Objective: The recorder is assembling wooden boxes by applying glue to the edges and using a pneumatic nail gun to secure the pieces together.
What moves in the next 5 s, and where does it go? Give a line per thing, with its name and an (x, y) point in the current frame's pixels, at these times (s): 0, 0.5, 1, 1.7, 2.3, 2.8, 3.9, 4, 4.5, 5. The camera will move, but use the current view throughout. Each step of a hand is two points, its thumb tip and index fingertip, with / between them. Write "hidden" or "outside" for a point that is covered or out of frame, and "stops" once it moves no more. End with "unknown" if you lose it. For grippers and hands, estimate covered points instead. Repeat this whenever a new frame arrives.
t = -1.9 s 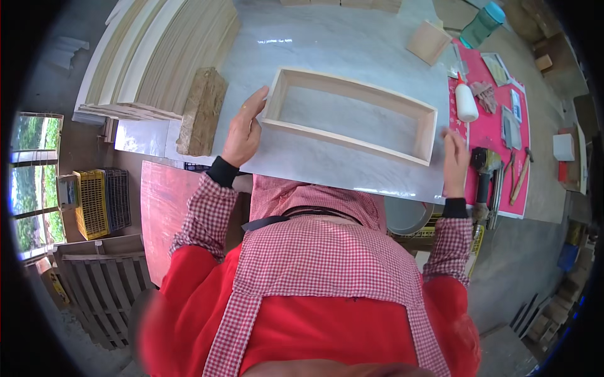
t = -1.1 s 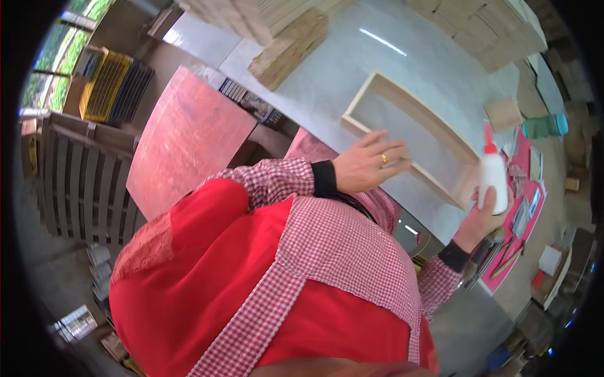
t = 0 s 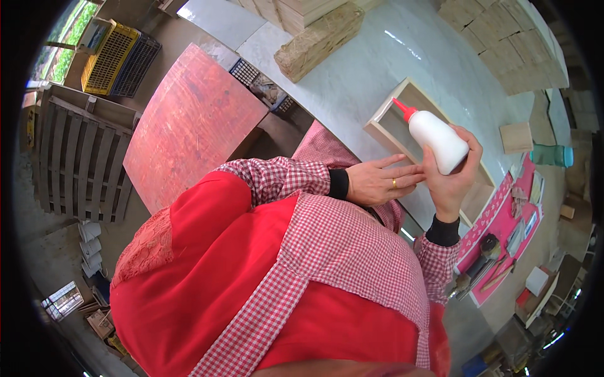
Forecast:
white glue bottle with red nozzle: (435, 139) (448, 120) (470, 153) (493, 202) (500, 225) (489, 245) (433, 156) (431, 154) (433, 156) (462, 198)
left hand: (392, 193)/(411, 186) (393, 190)/(408, 185) (393, 190)/(407, 185) (388, 188)/(404, 181) (382, 185)/(401, 179) (382, 184)/(403, 178) (390, 191)/(406, 182) (392, 191)/(406, 182) (391, 194)/(404, 185) (387, 196)/(404, 190)
right hand: (426, 148)/(459, 130) (439, 128)/(469, 113) (459, 160)/(490, 148) (483, 206)/(508, 205) (492, 225)/(513, 228) (480, 247)/(504, 248) (445, 164)/(463, 151) (430, 158)/(457, 145) (432, 159)/(459, 144) (462, 200)/(486, 193)

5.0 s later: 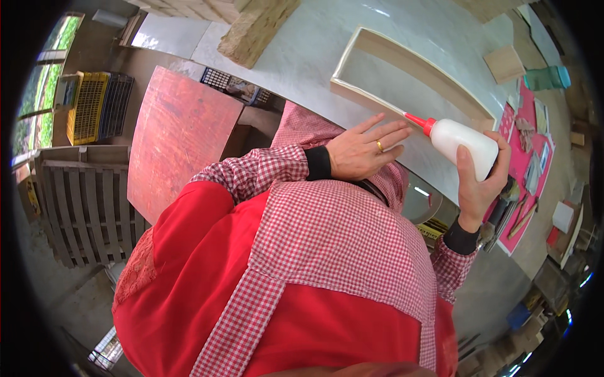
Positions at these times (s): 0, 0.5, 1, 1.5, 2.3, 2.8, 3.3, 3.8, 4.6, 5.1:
white glue bottle with red nozzle: (461, 145) (494, 189) (505, 206) (514, 175) (515, 144) stops
thin plywood panel: hidden hidden hidden hidden (447, 299) (408, 292) (409, 298) (552, 208) (430, 128) (434, 124)
left hand: (382, 161)/(398, 150) (380, 162)/(398, 150) (377, 161)/(396, 150) (375, 157)/(393, 146) (358, 147)/(378, 136) (361, 147)/(381, 135) (364, 144)/(382, 132) (354, 125)/(354, 111) (331, 105)/(325, 92) (327, 106)/(321, 93)
right hand: (461, 147)/(487, 134) (496, 188)/(514, 183) (509, 206)/(522, 204) (517, 175)/(529, 178) (518, 194)/(516, 195) (388, 277)/(375, 292) (389, 281)/(382, 298) (483, 246)/(526, 242) (481, 182)/(496, 124) (468, 184)/(482, 126)

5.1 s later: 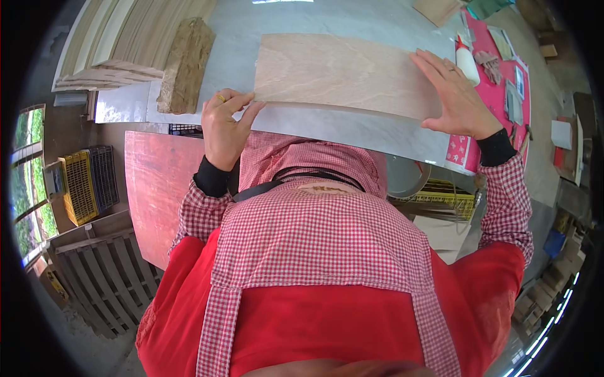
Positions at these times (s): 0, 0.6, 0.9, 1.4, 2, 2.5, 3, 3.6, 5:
rectangular wooden box frame: (342, 107) hidden hidden hidden hidden hidden hidden (354, 103) hidden
thin plywood panel: (344, 74) (357, 71) (359, 71) (355, 70) (337, 68) (337, 61) (333, 60) (346, 73) (261, 76)
yellow pneumatic nail gun: (486, 126) (486, 126) (486, 126) (486, 126) (490, 130) (501, 145) (492, 142) (489, 140) (414, 106)
left hand: (260, 104)/(251, 96) (255, 103)/(250, 93) (257, 106)/(250, 97) (263, 103)/(256, 95) (410, 108)/(409, 64) (410, 108)/(412, 72) (414, 108)/(416, 73) (317, 91)/(316, 36) (314, 99)/(309, 57)
right hand: (430, 119)/(414, 57) (444, 126)/(449, 120) (443, 126)/(448, 123) (450, 122)/(453, 121) (481, 145)/(499, 136) (490, 157)/(499, 149) (476, 154)/(485, 145) (469, 156)/(480, 146) (382, 135)/(399, 121)

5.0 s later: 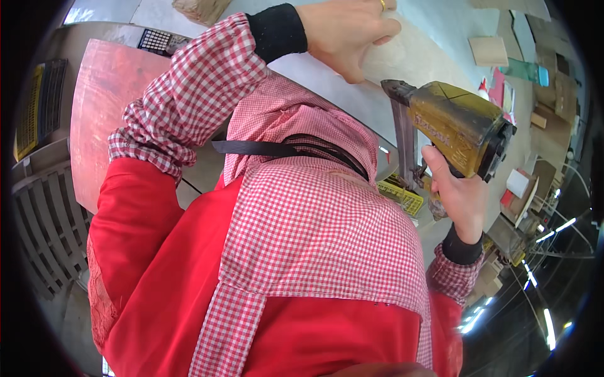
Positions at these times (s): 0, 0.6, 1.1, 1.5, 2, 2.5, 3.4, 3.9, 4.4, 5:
rectangular wooden box frame: hidden hidden (379, 48) (375, 55) (371, 64) (371, 67) (393, 99) (390, 103) hidden hidden
thin plywood panel: (415, 58) (415, 60) (411, 48) (411, 52) (410, 64) (407, 68) (407, 72) (406, 73) (422, 86) (416, 79)
yellow pneumatic nail gun: (451, 130) (442, 126) (472, 161) (457, 187) (459, 182) (461, 171) (481, 182) (477, 185) (476, 179) (470, 172)
left hand: (366, 75)/(383, 34) (366, 73)/(385, 34) (362, 145)/(374, 105) outside outside outside (368, 77)/(391, 44) (363, 78)/(388, 41) (400, 102)/(415, 73) (372, 65)/(401, 35)
right hand: (428, 147)/(436, 137) (414, 141)/(422, 139) (447, 177)/(459, 168) (440, 197)/(451, 186) (440, 190)/(452, 180) (443, 182)/(451, 172) (468, 185)/(470, 183) (464, 186)/(466, 184) (459, 180)/(459, 178) (452, 178)/(459, 168)

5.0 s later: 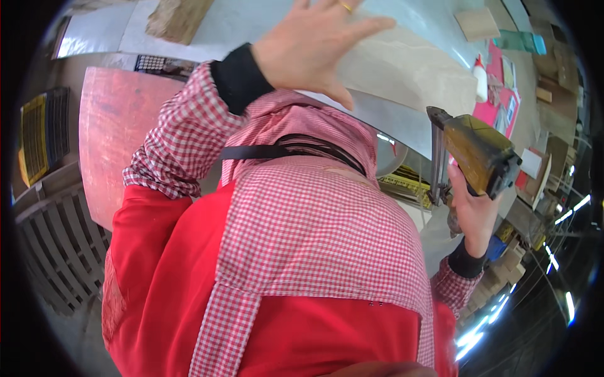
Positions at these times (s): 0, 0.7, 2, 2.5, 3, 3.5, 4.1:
rectangular wooden box frame: hidden (351, 66) (370, 69) (380, 70) (328, 24) (310, 26) (118, 112)
thin plywood panel: (401, 64) (406, 59) (395, 40) (397, 50) (319, 37) (312, 35) (123, 110)
yellow pneumatic nail gun: (472, 156) (437, 134) (445, 83) (514, 118) (482, 140) (472, 131) hidden
left hand: (349, 55)/(369, 17) (339, 86)/(370, 24) (348, 99)/(351, 9) (336, 95)/(309, 3) (241, 79)/(251, 85) (243, 102)/(240, 86) (145, 125)/(141, 129)
right hand: (453, 166)/(462, 154) (400, 161)/(417, 138) (413, 101)/(427, 92) (497, 124)/(499, 126) (472, 152)/(490, 146) (469, 135)/(484, 138) (487, 143)/(502, 144)

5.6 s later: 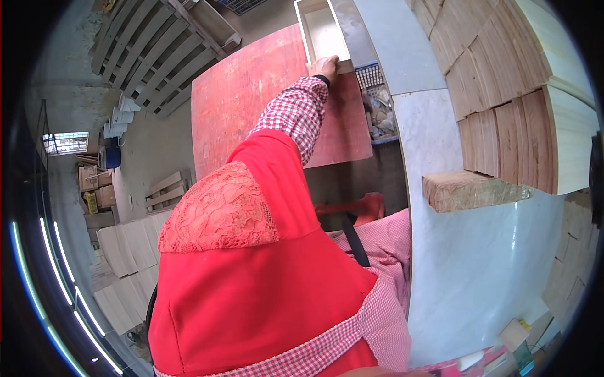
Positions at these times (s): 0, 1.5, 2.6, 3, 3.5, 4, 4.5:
small wooden end piece: hidden (511, 327) (446, 350) (434, 333) (430, 325) (434, 309) (436, 309)
long wooden side plank: hidden hidden (587, 134) (452, 251) (449, 242) (449, 297) (449, 297)
left hand: (339, 66)/(334, 65) (300, 82)/(294, 72) (575, 160)/(574, 77) (431, 241)/(480, 239) (419, 299)/(458, 296) (419, 325)/(462, 330) (421, 323)/(463, 326)
right hand: (429, 369)/outside (518, 314)/(510, 333) (438, 337)/(449, 359) (420, 324)/(449, 334) (414, 322)/(450, 324) (418, 310)/(458, 307) (418, 308)/(457, 307)

